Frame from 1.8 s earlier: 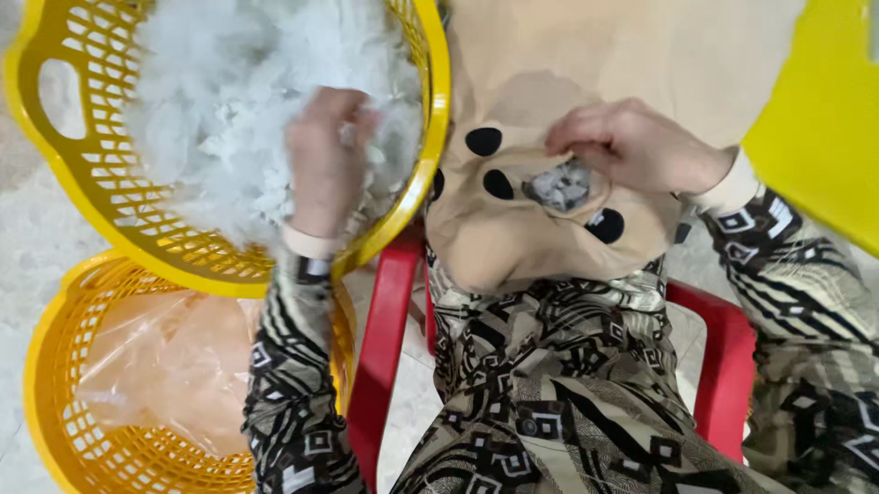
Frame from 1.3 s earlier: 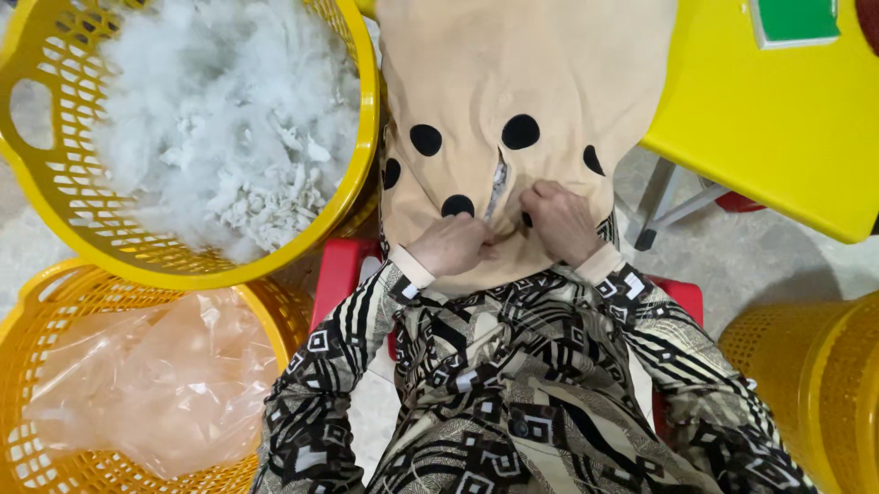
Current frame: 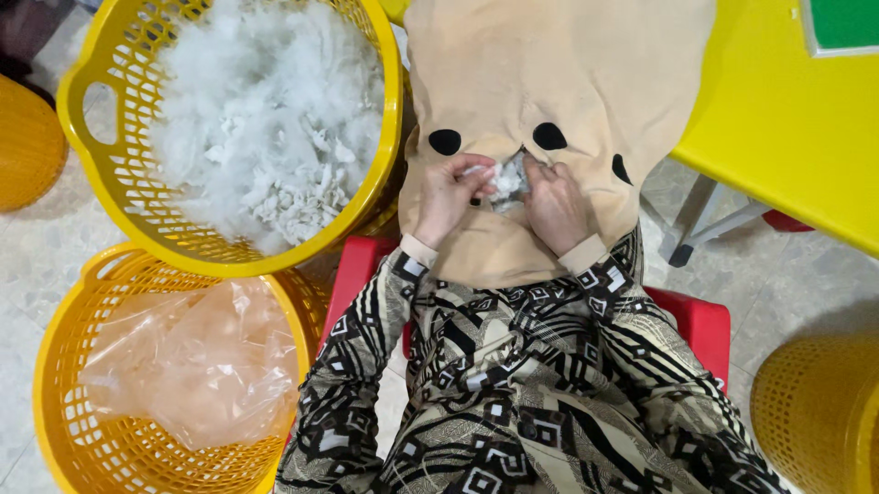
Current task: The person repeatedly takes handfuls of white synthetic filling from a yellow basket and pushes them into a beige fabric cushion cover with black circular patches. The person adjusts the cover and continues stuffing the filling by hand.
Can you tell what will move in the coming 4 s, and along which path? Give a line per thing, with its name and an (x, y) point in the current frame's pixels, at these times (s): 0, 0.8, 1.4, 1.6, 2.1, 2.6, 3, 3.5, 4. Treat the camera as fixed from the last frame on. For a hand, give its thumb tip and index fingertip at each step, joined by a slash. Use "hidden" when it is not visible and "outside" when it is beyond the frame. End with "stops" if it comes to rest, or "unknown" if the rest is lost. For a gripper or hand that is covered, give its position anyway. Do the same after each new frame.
beige cushion cover with black patches: (543, 123) (541, 114) (545, 112) (555, 104) (566, 87) (561, 106) (548, 119) (548, 111) (558, 96)
left hand: (488, 170)/(492, 162) (405, 171)/(409, 158) (367, 162)/(359, 127) (436, 201)/(426, 156) (515, 282)/(508, 231) (517, 210)/(518, 198) (517, 193)/(524, 174) (496, 169)/(504, 156) (319, 175)/(288, 116)
right hand: (526, 193)/(524, 161) (514, 197)/(514, 178) (511, 183)/(516, 172) (512, 142)/(511, 135) (337, 140)/(315, 96) (535, 207)/(535, 157) (535, 214)/(545, 153) (527, 216)/(537, 153) (535, 209)/(528, 168)

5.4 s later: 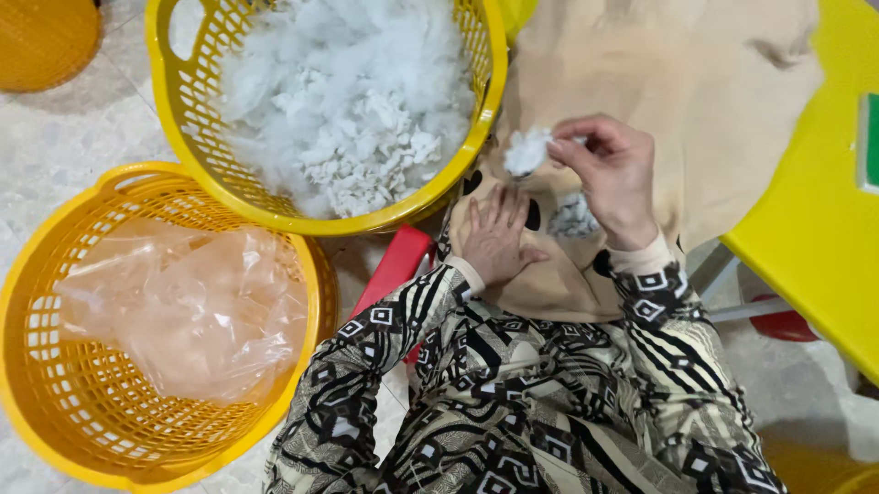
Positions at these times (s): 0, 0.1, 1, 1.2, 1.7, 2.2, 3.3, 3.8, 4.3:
beige cushion cover with black patches: (639, 144) (647, 142) (614, 154) (620, 156) (619, 149) (619, 152) (626, 154) (628, 133) (638, 128)
tuft of white filling: (526, 150) (454, 113) hidden hidden hidden hidden hidden hidden hidden
large clump of white filling: hidden hidden hidden hidden hidden hidden (584, 205) (631, 160) (491, 74)
left hand: (547, 255)/(521, 194) (545, 255)/(522, 198) (568, 224)/(575, 208) (570, 215)/(577, 206) (547, 193)/(558, 184) (377, 136)/(369, 85) (539, 277)/(515, 198) (537, 279)/(518, 204) (437, 107)/(422, 78)
right hand: (551, 152)/(550, 142) (471, 128)/(467, 116) (575, 225)/(602, 188) (582, 221)/(607, 182) (582, 225)/(611, 182) (589, 224)/(587, 193) (601, 206)/(605, 199) (646, 158)/(664, 152) (501, 70)/(514, 55)

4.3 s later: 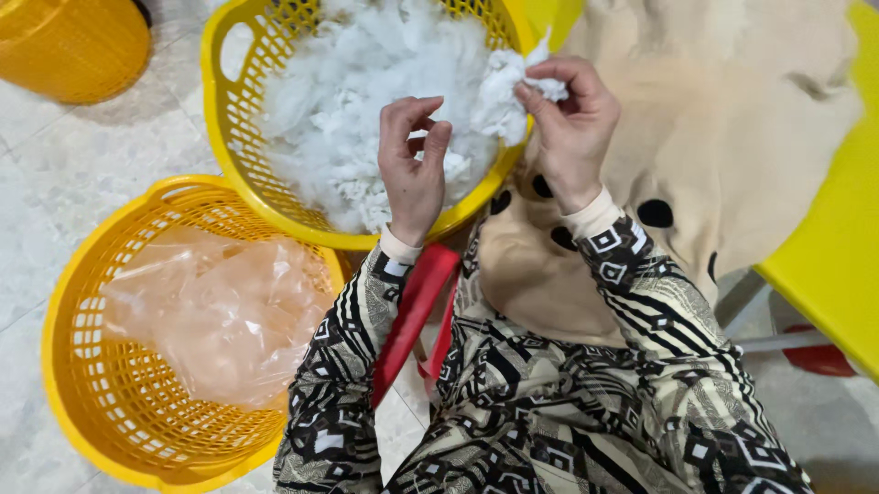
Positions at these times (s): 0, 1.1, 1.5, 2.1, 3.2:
beige cushion cover with black patches: (680, 165) (680, 165) (680, 165) (680, 165) (649, 179)
large clump of white filling: (511, 93) (478, 122) (452, 121) (399, 144) hidden
left hand: (456, 124)/(441, 97) (361, 150)/(323, 93) (385, 125)/(390, 104) (367, 122)/(399, 118) (571, 261)/(567, 224)
right hand: (521, 89)/(534, 75) (467, 123)/(466, 115) (437, 126)/(439, 113) (404, 133)/(386, 114) (592, 231)/(591, 219)

